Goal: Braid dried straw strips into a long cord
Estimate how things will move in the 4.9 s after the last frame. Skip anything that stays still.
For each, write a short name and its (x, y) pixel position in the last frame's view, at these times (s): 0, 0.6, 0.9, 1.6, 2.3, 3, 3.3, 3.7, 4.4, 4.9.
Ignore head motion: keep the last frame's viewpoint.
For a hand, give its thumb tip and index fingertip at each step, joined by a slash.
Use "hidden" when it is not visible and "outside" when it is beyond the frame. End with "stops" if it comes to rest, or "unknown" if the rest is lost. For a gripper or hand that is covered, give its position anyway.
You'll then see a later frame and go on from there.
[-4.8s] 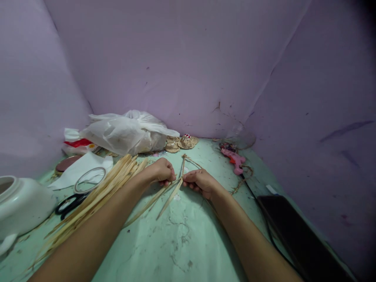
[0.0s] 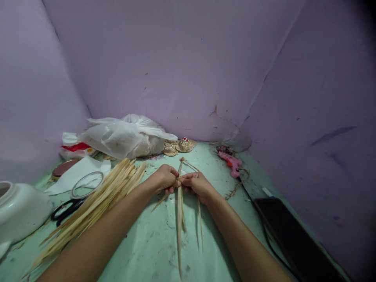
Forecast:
left hand: (178, 185)/(180, 180) (180, 186)/(178, 185) (177, 185)/(180, 187) (175, 183)/(176, 184) (176, 185)/(173, 184) (176, 184)/(176, 184) stops
right hand: (180, 182)/(178, 185) (179, 181)/(182, 185) (179, 181)/(180, 187) (180, 182)/(182, 187) (183, 185)/(181, 186) (176, 197)/(175, 197) (187, 174)/(185, 176) (179, 183)/(180, 186) stops

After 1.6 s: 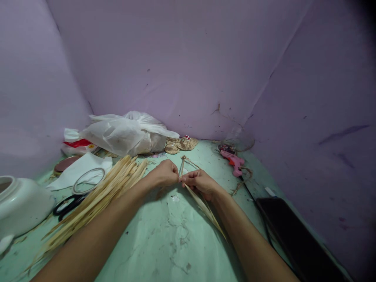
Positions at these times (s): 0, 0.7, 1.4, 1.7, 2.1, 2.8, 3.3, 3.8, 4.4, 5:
braided straw cord with loose ends: (180, 176) (181, 176) (180, 175) (179, 175) (180, 176) (180, 168) (180, 174) (182, 173) (182, 172) (182, 175)
right hand: (181, 180)/(183, 185) (184, 183)/(183, 183) (177, 195)/(176, 194) (189, 172)/(186, 174) (180, 180)/(182, 183) (182, 182)/(184, 183) (181, 182)/(181, 183) (182, 182)/(181, 183) (184, 181)/(182, 183) (187, 186)/(182, 185)

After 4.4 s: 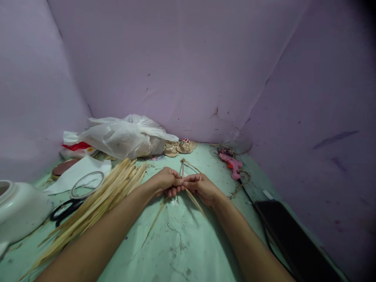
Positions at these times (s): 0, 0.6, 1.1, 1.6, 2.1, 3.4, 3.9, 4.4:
left hand: (185, 183)/(183, 187) (179, 189)/(179, 192) (179, 189)/(180, 188) (179, 187)/(177, 188) (180, 189)/(179, 190) (182, 189)/(183, 193) (182, 194)/(176, 192) (180, 193)/(178, 192)
right hand: (184, 185)/(182, 186) (186, 189)/(181, 189) (182, 197)/(181, 194) (187, 197)/(186, 199) (182, 189)/(184, 192) (184, 191)/(184, 192) (185, 189)/(183, 190) (185, 195)/(185, 194)

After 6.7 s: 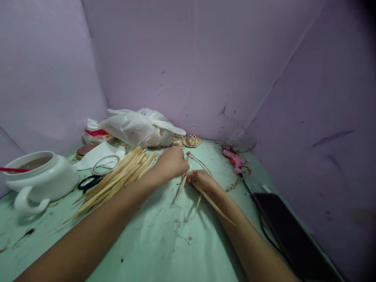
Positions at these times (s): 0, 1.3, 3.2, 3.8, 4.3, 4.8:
left hand: (187, 168)/(185, 170) (184, 179)/(183, 177) (184, 175)/(183, 176) (188, 180)/(186, 182) (189, 181)/(184, 182) (183, 182)/(182, 182)
right hand: (188, 179)/(189, 181) (184, 182)/(185, 184) (186, 181)/(184, 177) (184, 179)/(184, 179) (190, 182)/(188, 182) (181, 192)/(178, 190)

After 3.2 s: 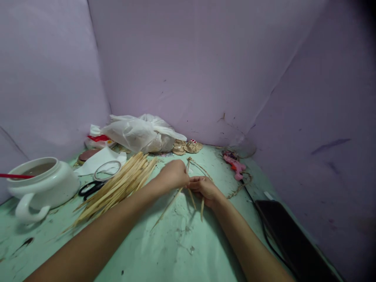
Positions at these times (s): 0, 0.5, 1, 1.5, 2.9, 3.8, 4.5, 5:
left hand: (185, 181)/(184, 182) (189, 186)/(187, 188) (190, 187)/(185, 188) (184, 188)/(184, 188) (186, 177)/(183, 182) (185, 189)/(184, 192) (184, 189)/(182, 190) (182, 190)/(181, 193)
right hand: (187, 188)/(185, 183) (186, 186)/(186, 186) (192, 188)/(189, 188) (182, 199)/(179, 197) (187, 185)/(187, 186) (190, 190)/(190, 190) (191, 180)/(191, 184) (186, 190)/(189, 192)

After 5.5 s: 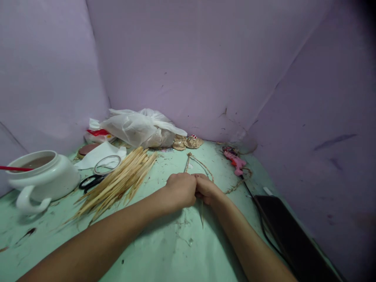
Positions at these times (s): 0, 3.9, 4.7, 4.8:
braided straw cord with loose ends: (186, 169) (192, 175) stops
left hand: (193, 197)/(193, 192) (202, 246)/(191, 244) (204, 261)/(184, 254) (199, 258)/(179, 253)

